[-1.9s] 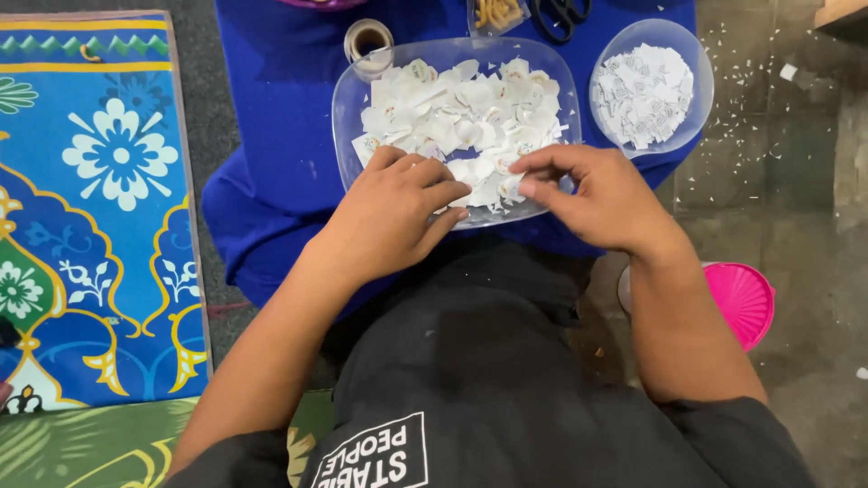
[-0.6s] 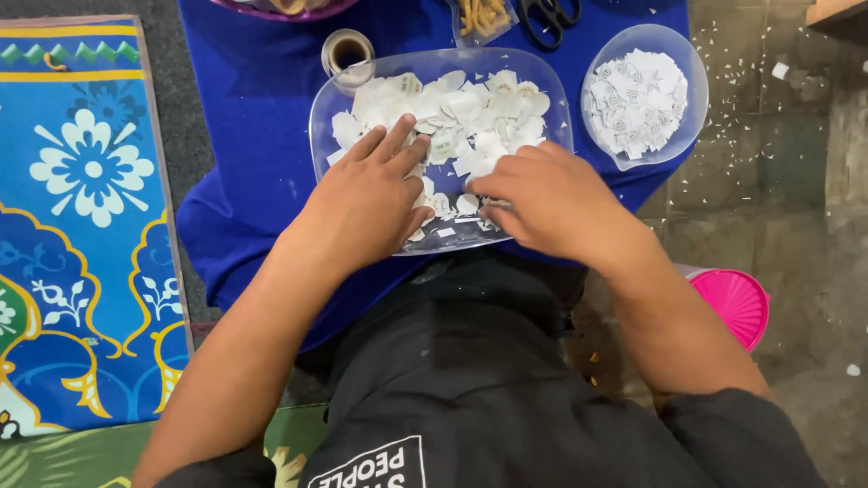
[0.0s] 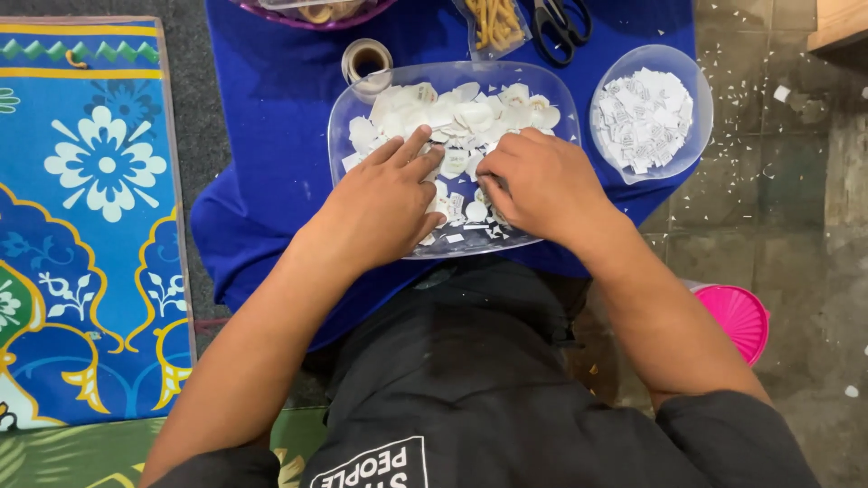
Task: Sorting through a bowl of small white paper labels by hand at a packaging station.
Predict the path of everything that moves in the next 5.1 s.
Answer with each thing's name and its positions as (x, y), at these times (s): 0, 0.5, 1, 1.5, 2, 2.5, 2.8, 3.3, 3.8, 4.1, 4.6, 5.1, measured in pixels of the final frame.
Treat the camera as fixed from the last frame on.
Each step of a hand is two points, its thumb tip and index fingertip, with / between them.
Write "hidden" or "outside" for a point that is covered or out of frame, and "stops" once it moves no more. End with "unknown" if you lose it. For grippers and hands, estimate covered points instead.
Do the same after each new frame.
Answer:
pile of small white paper labels: (454, 146) (454, 145) (453, 145) (469, 155) (474, 165) (455, 168) (452, 175) (453, 174) (452, 171) (451, 174) (448, 174) (465, 171)
left hand: (439, 218)/(424, 194) (440, 218)/(426, 193) (431, 216)/(424, 194) (458, 201)/(457, 179) (461, 225)/(445, 210) (431, 205)/(421, 190) (421, 202)/(429, 147) (400, 154)/(407, 155) (394, 146)/(405, 147) (375, 140)/(390, 148) (372, 126)/(397, 98) (407, 186)/(418, 163)
right hand: (482, 181)/(488, 176) (461, 202)/(467, 189) (467, 206)/(472, 197) (635, 139)/(652, 145) (525, 165)/(523, 155) (493, 203)/(483, 193) (475, 206)/(472, 126) (505, 159)/(496, 135) (490, 168)/(494, 160) (510, 144)/(494, 123) (486, 169)/(487, 155) (647, 111)/(648, 100)

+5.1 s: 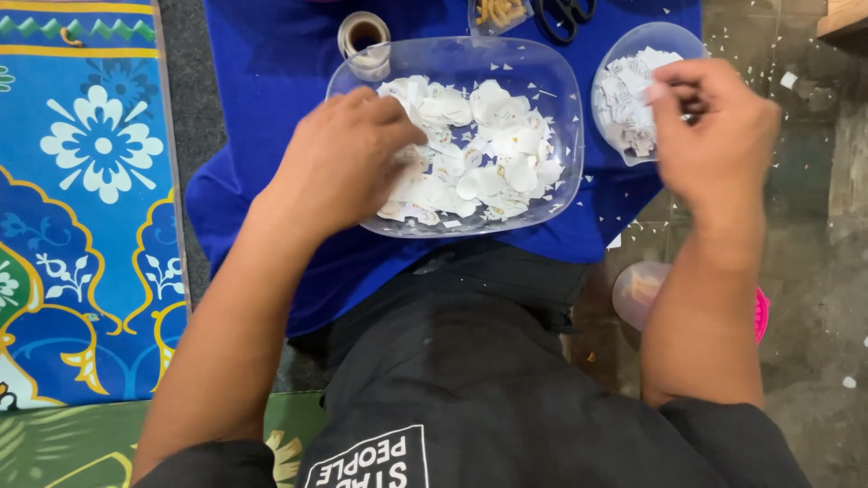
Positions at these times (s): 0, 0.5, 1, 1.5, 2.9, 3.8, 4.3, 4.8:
pile of small white paper labels: (465, 150) (469, 152) (452, 150) (454, 151) (461, 151) (444, 144) (451, 147) (444, 142)
left hand: (406, 165)/(418, 142) (403, 181)/(390, 155) (396, 161)/(381, 151) (397, 130)/(378, 139) (408, 141)/(437, 123) (469, 170)/(478, 164) (440, 139)/(466, 127) (458, 140)/(473, 149)
right hand: (652, 91)/(653, 80) (591, 131)/(586, 120) (459, 185)/(448, 166) (496, 146)/(502, 150) (540, 168)/(531, 140) (590, 216)/(597, 210) (584, 212)/(583, 201) (580, 211)/(577, 203)

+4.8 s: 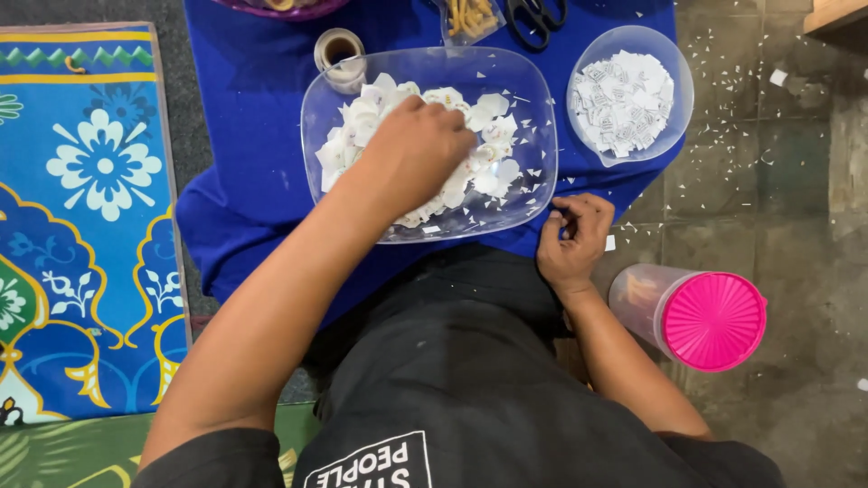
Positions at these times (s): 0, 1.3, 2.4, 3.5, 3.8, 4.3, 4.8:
pile of small white paper labels: (420, 149) (415, 160) (416, 149) (440, 153) (433, 152) (425, 144) (424, 140)
left hand: (434, 146)/(449, 155) (337, 144)/(355, 114) (333, 176)/(359, 166) (365, 173)/(385, 181) (355, 154)/(373, 160) (372, 178)/(369, 176) (374, 210)/(378, 209)
right hand: (561, 212)/(557, 204) (412, 206)/(407, 139) (438, 194)/(426, 172) (490, 151)/(486, 147) (490, 134)/(471, 114) (424, 206)/(419, 200) (422, 209)/(416, 207)

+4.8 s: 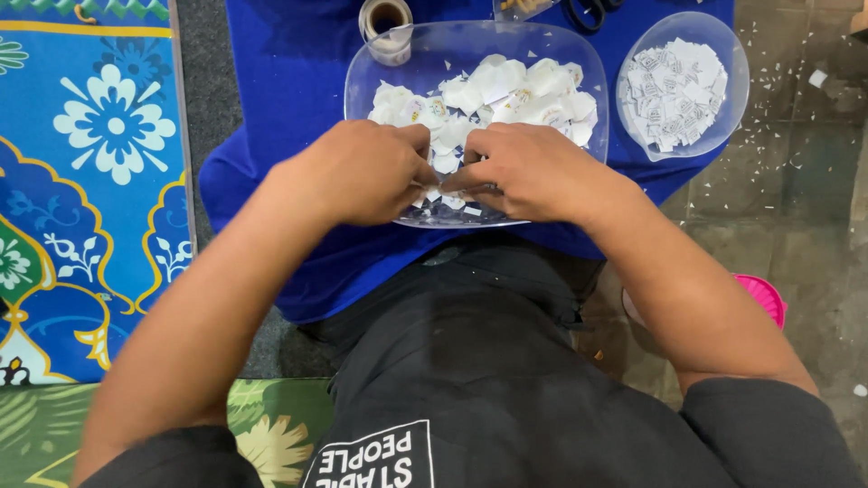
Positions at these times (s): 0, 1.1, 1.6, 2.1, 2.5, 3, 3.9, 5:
small white paper label: hidden (432, 185) (432, 185) (443, 180) (453, 175) (467, 168) hidden hidden
left hand: (417, 192)/(419, 191) (424, 249)/(395, 206) (403, 207)/(405, 209) (400, 181)/(408, 182) (410, 181)/(416, 183) (457, 178)/(462, 178) (438, 148)/(461, 109) (457, 153)/(468, 152)
right hand: (467, 194)/(460, 191) (451, 177)/(447, 175) (456, 179)/(435, 170) (473, 223)/(471, 227) (461, 228)/(464, 227) (479, 175)/(480, 162) (691, 82)/(700, 47) (585, 124)/(576, 122)

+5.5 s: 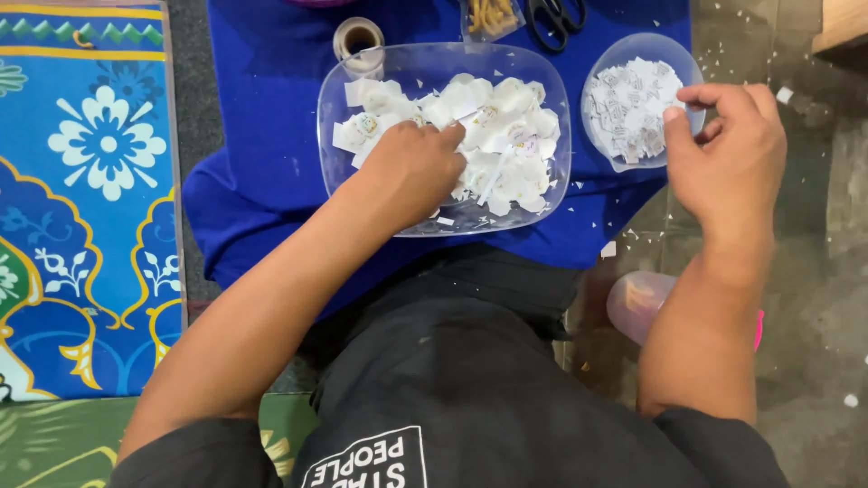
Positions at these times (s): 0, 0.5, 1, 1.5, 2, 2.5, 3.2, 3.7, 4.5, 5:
small white paper label: hidden hidden hidden hidden hidden hidden (569, 132) (585, 138) hidden hidden
left hand: (419, 172)/(430, 183) (431, 167)/(429, 172) (423, 168)/(416, 172) (429, 170)/(433, 152) (453, 174)/(474, 169) (464, 165)/(473, 157) (551, 136)/(548, 133) (561, 139)/(558, 140) (417, 193)/(403, 180) (432, 199)/(422, 189)
right hand: (677, 114)/(680, 101) (586, 133)/(581, 128) (475, 171)/(471, 166) (554, 224)/(550, 221) (594, 224)/(597, 204) (521, 155)/(519, 149) (584, 129)/(586, 126) (600, 141)/(603, 143) (618, 150)/(616, 145) (484, 188)/(481, 155)

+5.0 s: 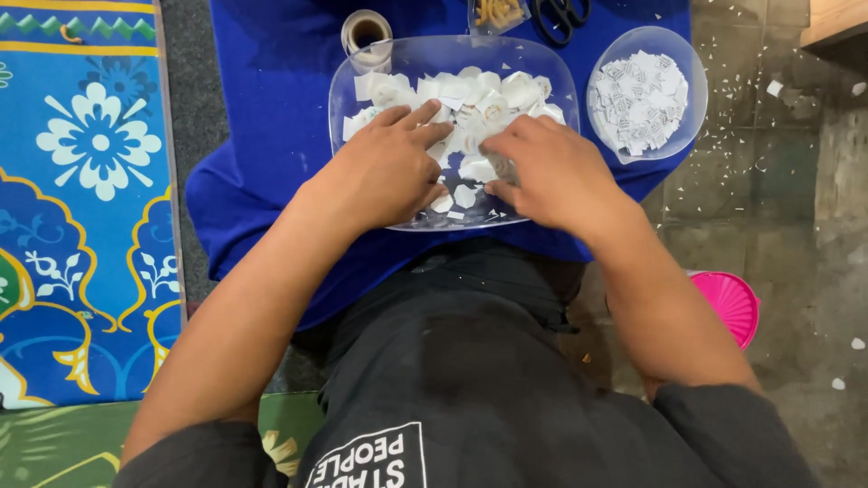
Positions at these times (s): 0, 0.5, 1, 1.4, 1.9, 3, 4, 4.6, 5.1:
left hand: (443, 194)/(432, 184) (439, 165)/(433, 153) (436, 165)/(424, 142) (403, 158)/(415, 150) (394, 157)/(406, 163) (456, 189)/(451, 141) (437, 168)/(421, 115) stops
right hand: (495, 182)/(491, 149) (503, 140)/(493, 132) (485, 165)/(481, 117) (502, 177)/(493, 155) (448, 160)/(447, 144) (592, 110)/(586, 105) (501, 158)/(491, 149) (473, 138)/(470, 129) (488, 126)/(483, 120)

